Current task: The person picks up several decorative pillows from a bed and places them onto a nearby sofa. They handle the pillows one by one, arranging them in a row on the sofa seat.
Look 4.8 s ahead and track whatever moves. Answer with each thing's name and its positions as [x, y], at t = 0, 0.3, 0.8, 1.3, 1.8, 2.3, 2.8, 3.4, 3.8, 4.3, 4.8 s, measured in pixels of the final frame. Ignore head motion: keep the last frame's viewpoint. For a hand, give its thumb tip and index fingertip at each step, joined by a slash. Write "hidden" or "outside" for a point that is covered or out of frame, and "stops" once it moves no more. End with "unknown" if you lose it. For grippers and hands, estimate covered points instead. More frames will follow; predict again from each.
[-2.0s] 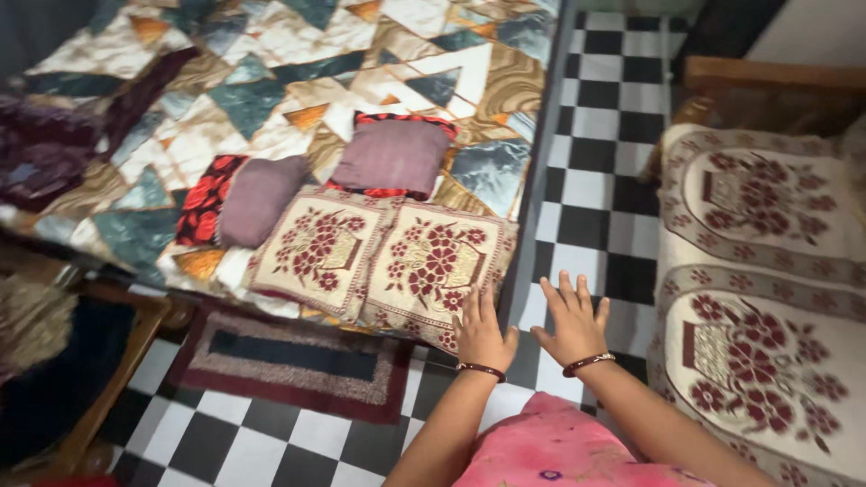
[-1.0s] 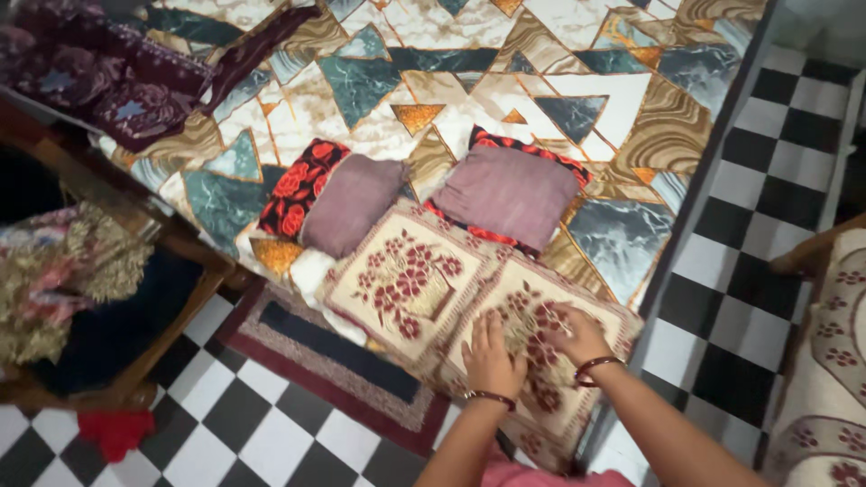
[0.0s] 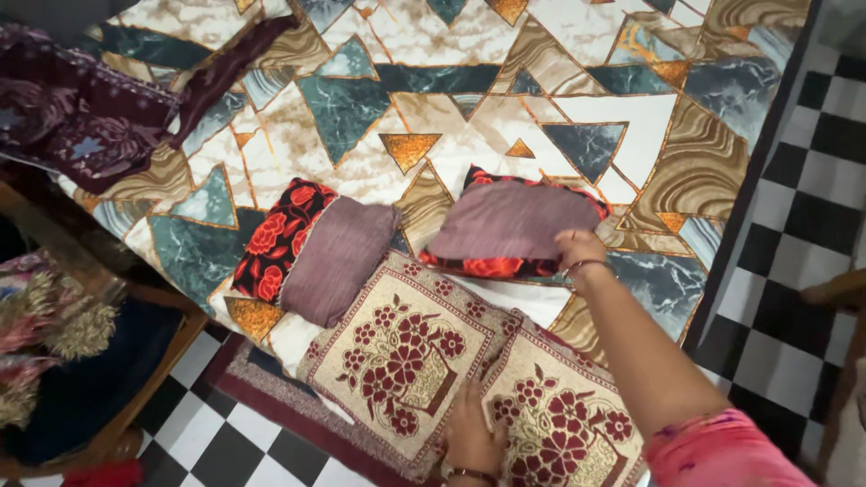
red-black floral pillow with mauve back: [514, 226] [492, 251] [499, 275] [571, 428] [544, 392] [532, 377] [529, 361] [515, 383] [511, 409] [542, 426] outside
left hand: [506, 423]/[474, 382] [487, 435]/[460, 397] [439, 469]/[427, 447] [505, 462]/[475, 396] [474, 404]/[446, 369] [495, 403]/[477, 353] [493, 422]/[516, 376] [488, 414]/[498, 401] [501, 410]/[491, 366] [481, 373]/[446, 351] [491, 409]/[519, 399]
right hand: [558, 241]/[558, 233] [530, 277]/[535, 268] [520, 303]/[542, 301] [589, 387]/[625, 364] [487, 413]/[482, 376] [564, 389]/[583, 356] [536, 428]/[523, 372] [520, 441]/[514, 390] [509, 414]/[520, 372] [592, 416]/[602, 395] outside

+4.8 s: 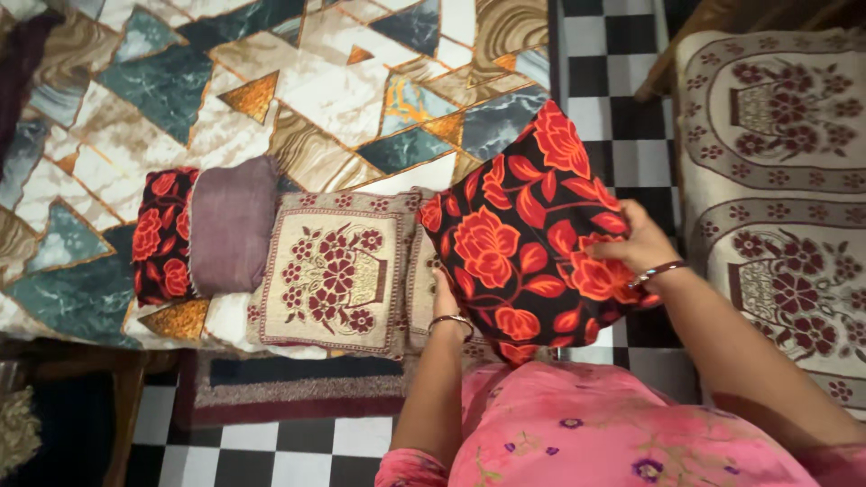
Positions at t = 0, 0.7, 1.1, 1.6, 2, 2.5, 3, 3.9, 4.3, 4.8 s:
red-black floral pillow with mauve back: [534, 237] [636, 332] [654, 332] [677, 310] [773, 323] outside outside outside [858, 282] [842, 313]
left hand: [433, 269]/[456, 258] [567, 311]/[554, 252] [586, 279]/[570, 251] [566, 242]/[560, 222] [598, 266]/[586, 252] [641, 309]/[635, 307] [784, 315]/[762, 298] [785, 318]/[763, 292] [787, 320]/[761, 293] [809, 340]/[769, 308]
right hand: [590, 251]/[601, 213] [672, 356]/[683, 328] [727, 361]/[790, 313] [740, 374]/[760, 334] [816, 367]/[860, 353] outside outside outside outside outside

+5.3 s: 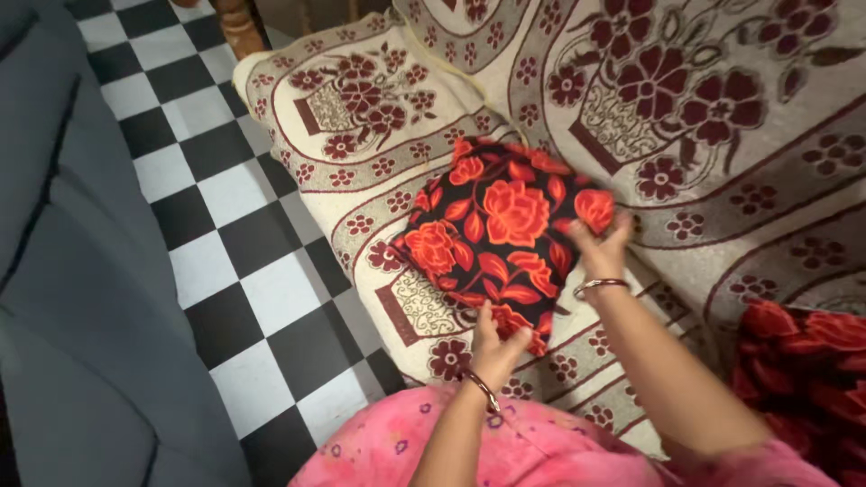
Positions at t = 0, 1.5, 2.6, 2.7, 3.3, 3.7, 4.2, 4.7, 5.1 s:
red-black floral pillow with mauve back: [503, 233] [631, 149] [616, 151] [615, 147] [508, 162] stops
left hand: [529, 335]/[486, 304] [527, 289]/[493, 274] [508, 298]/[487, 287] [506, 296]/[485, 285] [493, 296]/[464, 282] [383, 314]/[338, 288] [343, 376]/[297, 333] [271, 412]/[222, 351] [276, 420]/[241, 345]
right hand: [575, 226]/[620, 216] [645, 189]/[691, 155] [624, 244]/[704, 219] [623, 241]/[697, 224] [541, 264]/[545, 260] [394, 320]/[397, 272] [347, 370]/[348, 304] [319, 384]/[331, 310] [323, 400]/[355, 331]

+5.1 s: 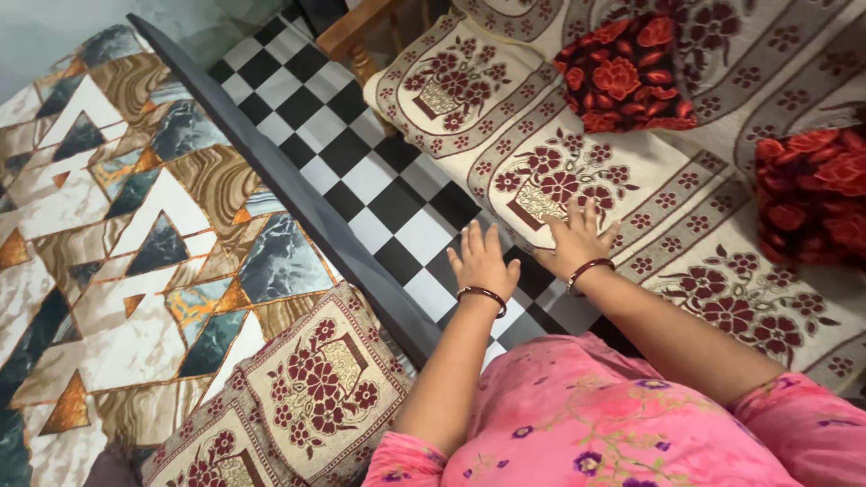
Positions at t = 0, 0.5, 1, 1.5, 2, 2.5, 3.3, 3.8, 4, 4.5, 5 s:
half mauve, half red floral pillow: [111, 471] [111, 471] [111, 471] [111, 471] [111, 471] [111, 471] outside outside outside [33, 476] outside
left hand: [517, 264]/[490, 225] [555, 302]/[532, 257] [502, 382]/[467, 346] [364, 465]/[320, 442] outside outside outside outside outside outside [119, 474]/[106, 450]
right hand: [536, 258]/[547, 216] [587, 306]/[609, 263] [537, 379]/[545, 328] [398, 447]/[392, 395] [313, 480]/[303, 441] outside/[231, 465] outside/[173, 483] [188, 479]/[200, 462] [206, 470]/[215, 453] [225, 349]/[232, 338] [129, 463]/[117, 429]

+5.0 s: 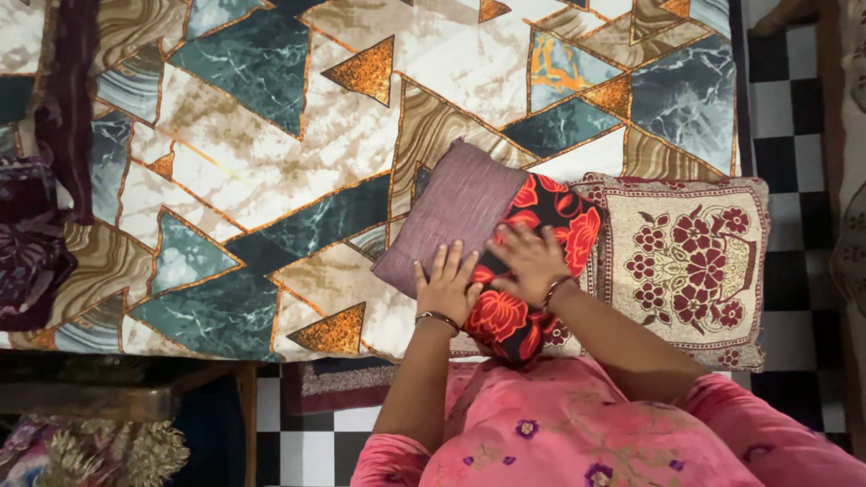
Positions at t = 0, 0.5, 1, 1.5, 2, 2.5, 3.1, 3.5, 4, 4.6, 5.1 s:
half mauve, half red floral pillow: [487, 248] [494, 256] [508, 227] [486, 263] [490, 260] [503, 272] [555, 326] [574, 318] [829, 470] outside outside
left hand: [479, 285]/[472, 251] [465, 285]/[418, 251] [409, 270]/[430, 268] [475, 297]/[449, 254] [461, 295]/[406, 276] [447, 288]/[415, 278] [507, 252]/[467, 190] [510, 263]/[485, 212] [716, 355]/[702, 307] outside outside
right hand: [495, 281]/[492, 238] [559, 246]/[575, 242] [499, 314]/[489, 276] [480, 312]/[469, 270] [553, 284]/[567, 257] [557, 293]/[552, 268] [626, 382]/[616, 347] [633, 384]/[715, 333] outside outside outside

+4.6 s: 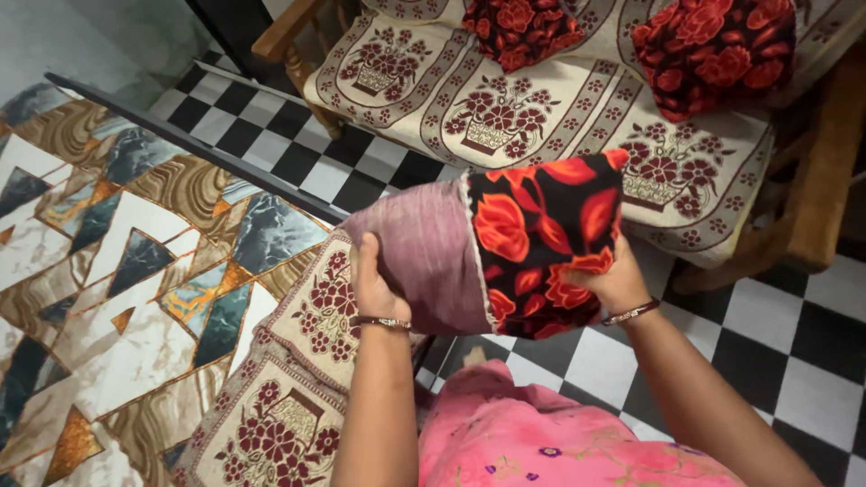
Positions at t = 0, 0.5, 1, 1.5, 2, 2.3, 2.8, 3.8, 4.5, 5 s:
half mauve, half red floral pillow: [487, 250] [469, 151] [458, 82] [461, 36] [431, 32] [412, 23] outside outside [422, 3] [427, 14]
left hand: [369, 237]/[368, 221] [369, 209]/[381, 211] [385, 172]/[393, 176] [417, 128]/[405, 142] [396, 98]/[390, 111] [381, 86]/[376, 99] [383, 88]/[388, 98] [371, 103]/[375, 117] stops
right hand: [563, 274]/[582, 219] [519, 155]/[527, 136] [501, 77]/[508, 61] [505, 29]/[510, 15] outside outside outside outside [440, 5]/outside [449, 14]/outside

